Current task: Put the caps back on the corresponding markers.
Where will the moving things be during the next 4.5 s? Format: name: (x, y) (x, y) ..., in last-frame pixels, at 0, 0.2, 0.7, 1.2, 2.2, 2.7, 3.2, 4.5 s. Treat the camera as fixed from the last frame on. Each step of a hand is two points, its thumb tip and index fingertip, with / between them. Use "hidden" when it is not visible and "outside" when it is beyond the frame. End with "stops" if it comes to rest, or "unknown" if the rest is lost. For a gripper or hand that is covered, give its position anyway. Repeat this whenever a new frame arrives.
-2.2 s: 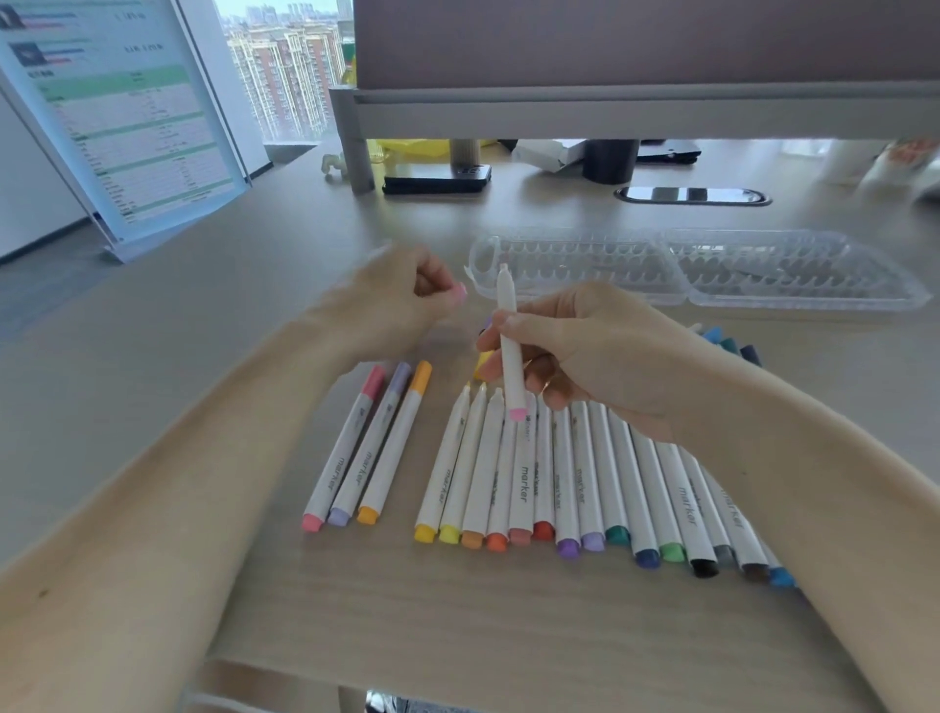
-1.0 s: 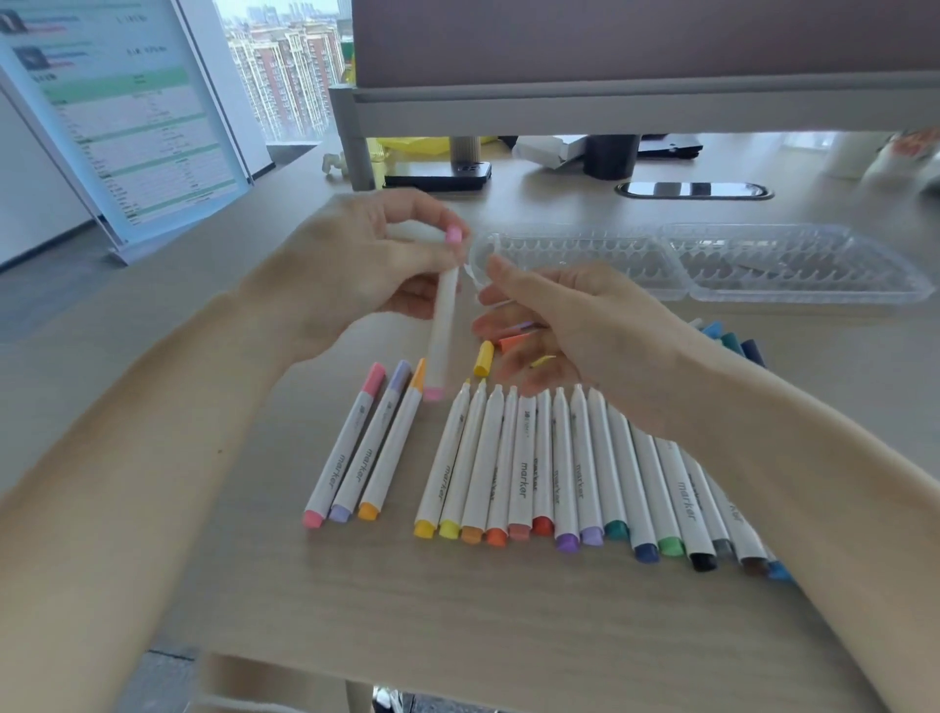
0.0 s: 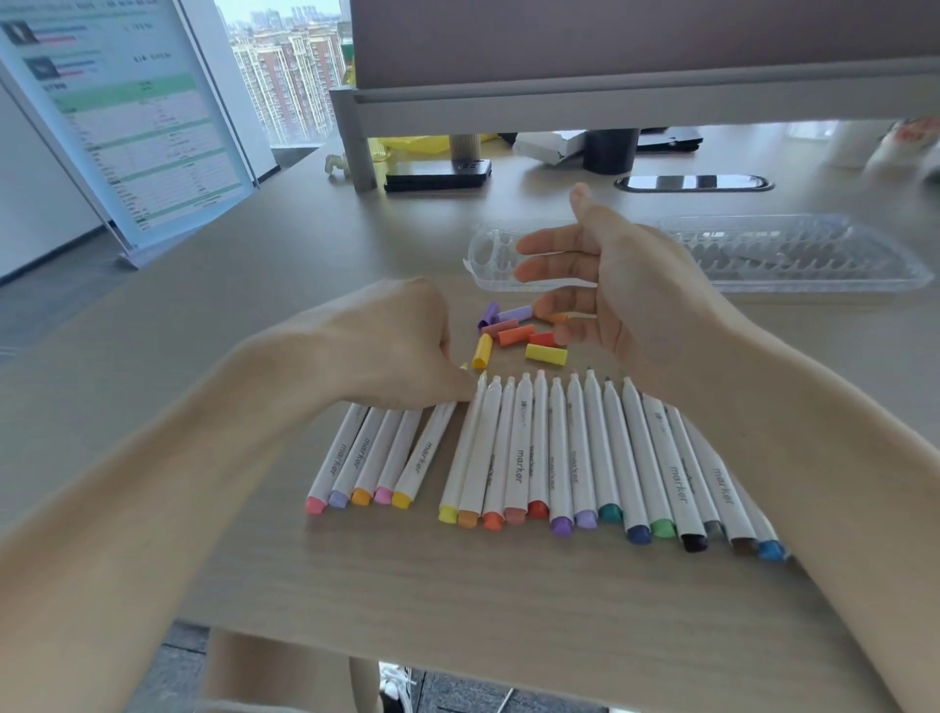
light pink cap: (433, 342) (430, 364) stops
white marker with golden yellow end: (427, 444) (448, 386) (532, 304) (523, 313) (509, 345) (446, 360) (425, 429) (425, 429)
golden yellow cap: (482, 351) (482, 351) (482, 351) (485, 324) (493, 269) (472, 276) hidden hidden
white marker with lemon yellow end: (464, 448) (464, 448) (464, 448) (464, 448) (464, 448) (464, 448) (464, 448) (583, 277)
left hand: (476, 374)/(412, 385) (483, 307)/(443, 336) (519, 318)/(475, 337) (478, 303)/(463, 326) (494, 247)/(493, 255) (480, 288)/(476, 284) (485, 383)/(447, 389) (554, 352)/(549, 343)
right hand: (574, 192)/(515, 255) (525, 241)/(502, 284) (520, 288)/(511, 309) (515, 293)/(503, 315) (494, 305)/(487, 343) (509, 235)/(495, 298) (578, 189)/(523, 258) (574, 253)/(566, 287)

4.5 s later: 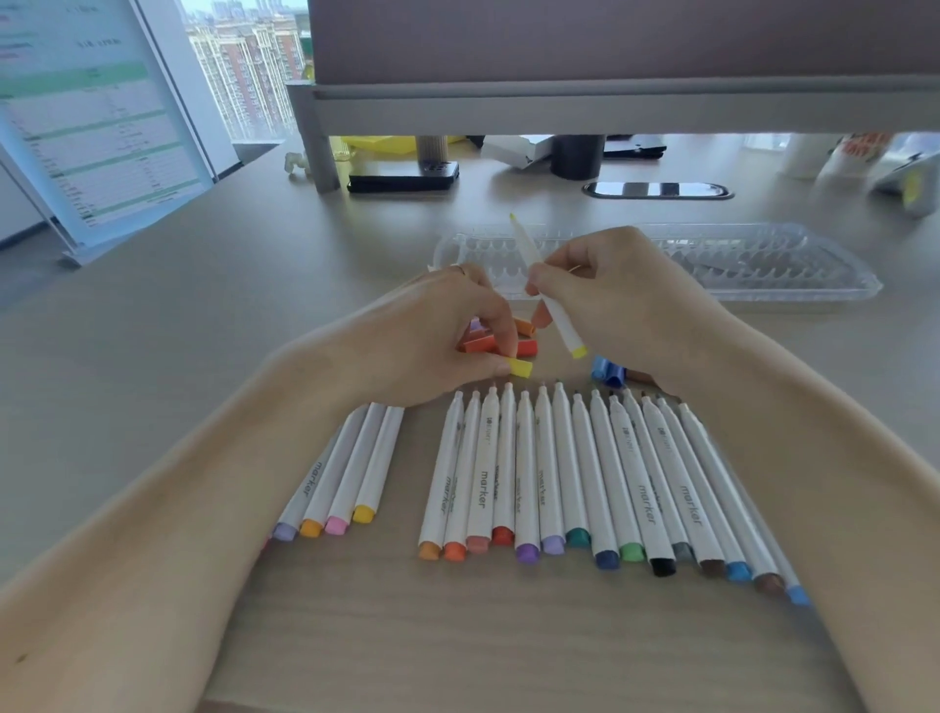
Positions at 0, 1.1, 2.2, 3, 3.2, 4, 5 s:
white marker with lemon yellow end: (548, 287) (503, 287) (401, 449) stops
lemon yellow cap: (519, 368) (459, 259) (419, 378) stops
white marker with light orange end: (444, 475) (444, 475) (444, 475) (425, 418) (456, 335) (564, 274) (501, 288)
light orange cap: (524, 326) (524, 326) (524, 326) (524, 326) (524, 326) (524, 326) (446, 250)
left hand: (520, 363)/(514, 354) (435, 242)/(457, 239) (462, 357)/(435, 341) (468, 344)/(412, 381) (470, 276)/(449, 314) (530, 314)/(529, 307) (421, 245)/(443, 252)
right hand: (538, 261)/(531, 296) (506, 290)/(497, 307) (508, 225)/(495, 297) (537, 205)/(509, 296) (498, 269)/(485, 315) (554, 261)/(553, 272) (521, 297)/(508, 301)

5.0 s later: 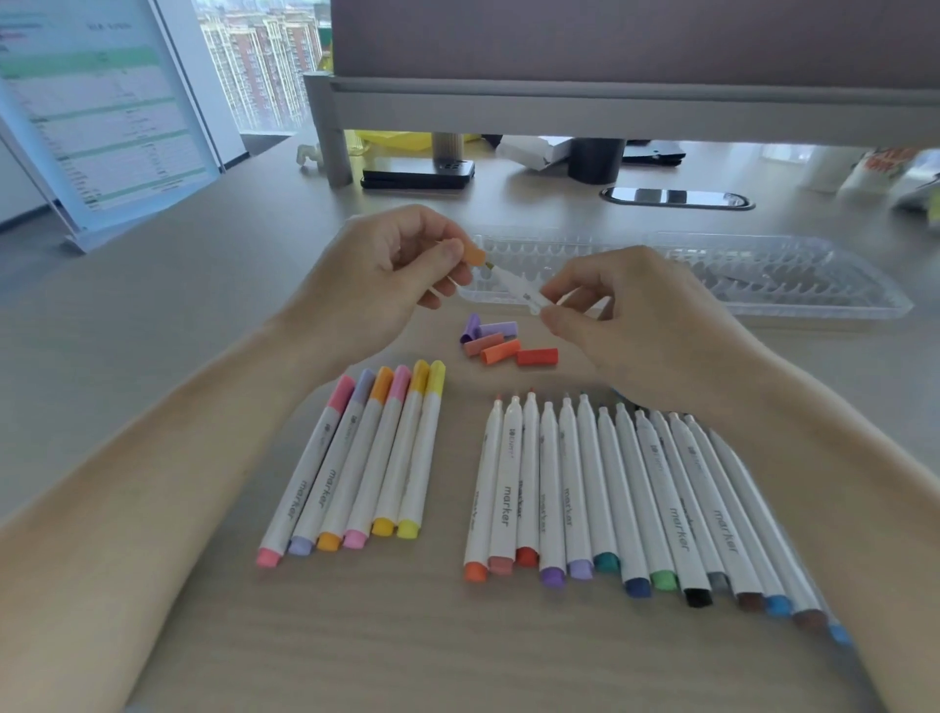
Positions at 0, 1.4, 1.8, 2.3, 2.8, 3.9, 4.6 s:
white marker with light orange end: (532, 297) (450, 456) (436, 479) stops
light orange cap: (473, 254) (457, 370) (450, 398) stops
white marker with bright orange end: (486, 490) (486, 490) (486, 490) (471, 490) (482, 433) (550, 293) (548, 292)
bright orange cap: (501, 351) (501, 351) (501, 351) (501, 351) hidden (511, 357) (482, 273)
left hand: (445, 248)/(466, 255) (497, 329)/(466, 377) (521, 383)/(483, 396) (503, 409)/(440, 420) (533, 348)/(472, 388) (513, 354)/(529, 330) (486, 270)/(480, 276)
right hand: (547, 306)/(535, 309) (540, 236)/(518, 309) (566, 214)/(537, 297) (562, 213)/(531, 301) (559, 217)/(532, 304) (540, 273)/(524, 314) (540, 276)/(524, 317)

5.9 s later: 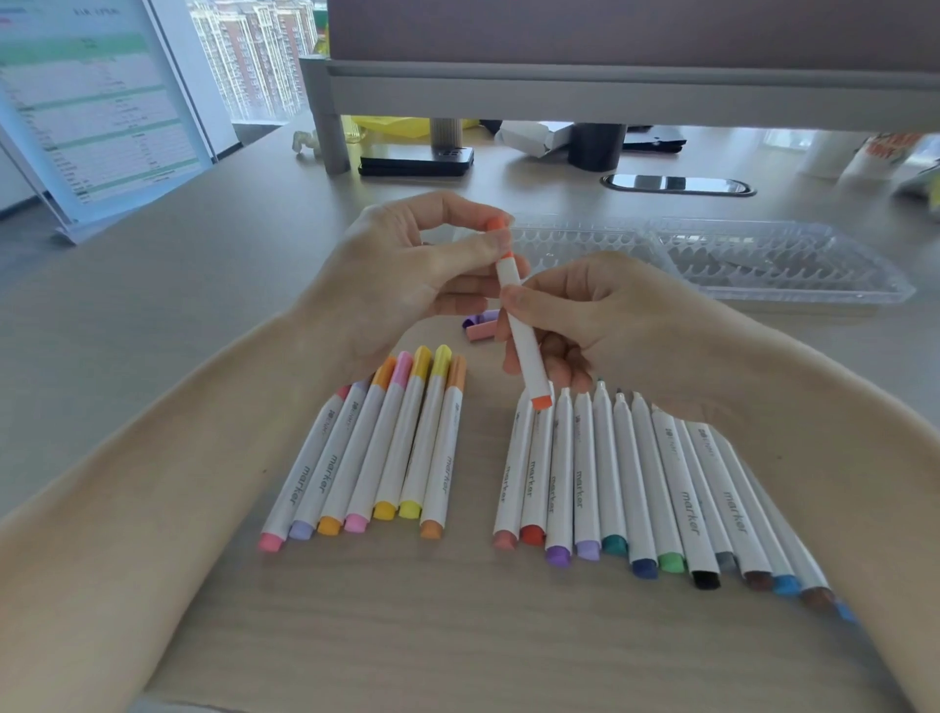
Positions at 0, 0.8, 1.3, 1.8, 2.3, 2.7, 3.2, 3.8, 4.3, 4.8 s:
white marker with bright orange end: (521, 323) (469, 452) stops
bright orange cap: (501, 235) (481, 371) stops
white marker with salmon end: (515, 466) (515, 466) (503, 466) (504, 364) (596, 269) (587, 277) (581, 280) (577, 272) (558, 280) (559, 316)
salmon cap: (482, 331) hidden hidden hidden hidden hidden (499, 332) (497, 249) (515, 257) (507, 250)
left hand: (503, 240)/(509, 227) (505, 339)/(492, 349) (535, 394)/(484, 405) (521, 278)/(482, 328) (558, 328)/(548, 318) (543, 343)/(536, 337) (506, 323)/(489, 322) (474, 242)/(487, 245) (494, 252)/(510, 255) (497, 222)/(516, 253)
right hand: (508, 291)/(498, 345) (551, 279)/(553, 331) (557, 276)/(553, 331) (551, 259)/(543, 322) (579, 244)/(564, 280) (577, 239)/(554, 283) (570, 245)/(551, 287) (581, 279)/(564, 277) (550, 275)/(572, 315) (527, 274)/(531, 331)

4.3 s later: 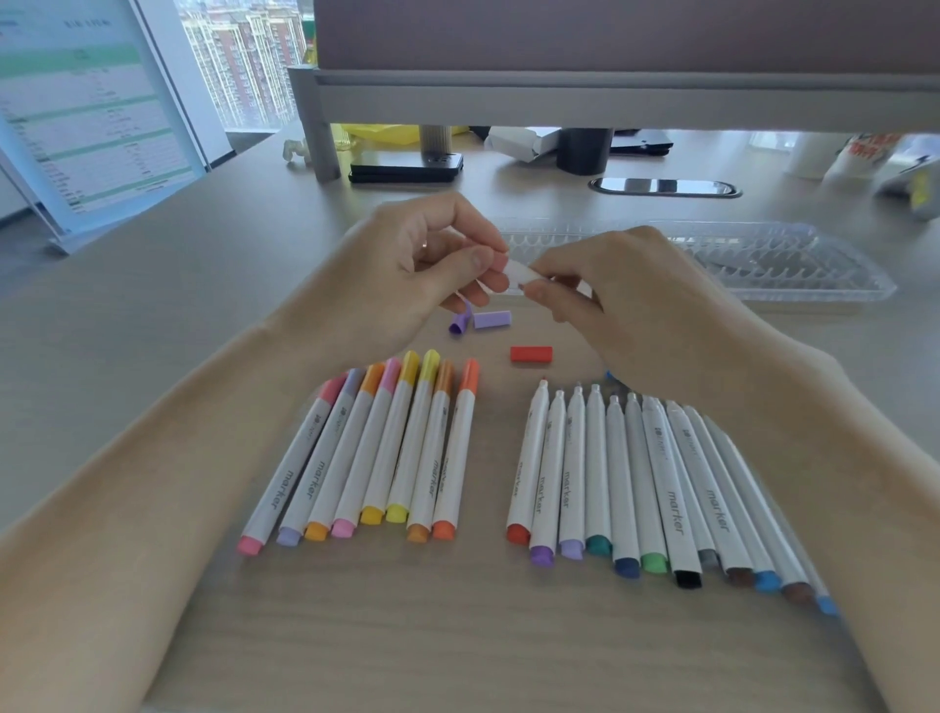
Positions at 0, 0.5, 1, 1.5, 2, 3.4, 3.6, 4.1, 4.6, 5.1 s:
white marker with salmon end: (540, 284) (540, 320) (492, 349) (477, 464) stops
salmon cap: (498, 262) (489, 256) (481, 260) (485, 380) stops
white marker with red end: (530, 462) (530, 462) (530, 462) (530, 462) (518, 463) (567, 294) (570, 291) (539, 327) (534, 340) (536, 329)
red cap: (530, 354) (530, 354) (530, 354) (530, 354) (530, 354) (538, 359) (491, 261) (473, 242) (471, 256) (488, 255)
left hand: (479, 257)/(495, 260) (479, 228)/(500, 258) (485, 225)/(478, 287) (534, 342)/(493, 370) (537, 389)/(495, 403) (540, 352)/(527, 352) (493, 263)/(490, 272) (450, 236)/(487, 253) (448, 235)/(488, 262) (468, 233)/(509, 230)
right hand: (534, 279)/(557, 318) (511, 279)/(516, 334) (478, 298)/(461, 346) (556, 294)/(536, 339) (557, 277)/(549, 329) (554, 267)/(535, 297) (557, 249)/(535, 295) (511, 275)/(497, 331) (499, 294)/(493, 346) (500, 276)/(500, 335)

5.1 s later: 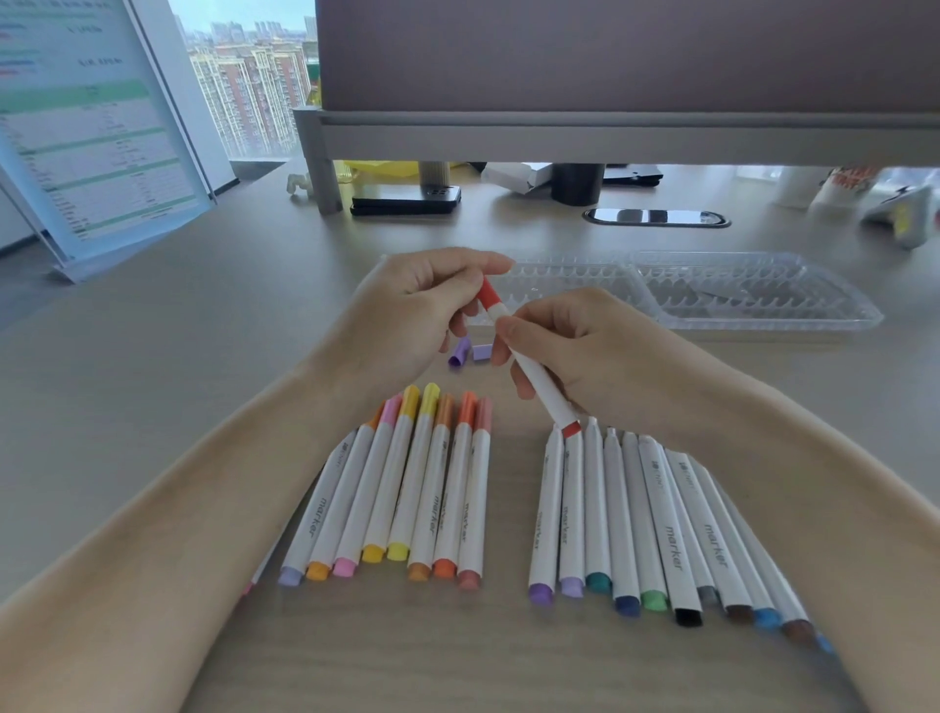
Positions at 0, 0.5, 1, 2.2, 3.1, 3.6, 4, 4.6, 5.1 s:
white marker with red end: (533, 365) (526, 374) (498, 470) (495, 494) stops
red cap: (486, 293) (492, 304) (505, 388) (499, 411) (499, 411) (499, 411) (499, 411) (499, 411) hidden
white marker with purple end: (548, 513) (548, 513) (548, 513) (501, 329) (530, 337) (516, 369) (513, 376) (526, 362) (540, 468)
dark purple cap: (460, 353) (460, 353) (460, 353) (460, 353) (464, 346) (484, 254) (496, 292) (505, 275) (549, 358)
left hand: (466, 272)/(506, 268) (490, 283)/(491, 287) (537, 356)/(515, 366) (504, 270)/(497, 313) (470, 346)/(450, 346) (483, 258)/(487, 231) (502, 267)/(510, 267) (513, 290)/(515, 277) (568, 368)/(550, 367)
right hand: (498, 314)/(498, 370) (490, 311)/(490, 374) (562, 307)/(535, 356) (535, 287)/(523, 337) (525, 314)/(512, 348) (507, 344)/(496, 380) (507, 349)/(491, 388) (513, 315)/(507, 375) (584, 292)/(548, 316)

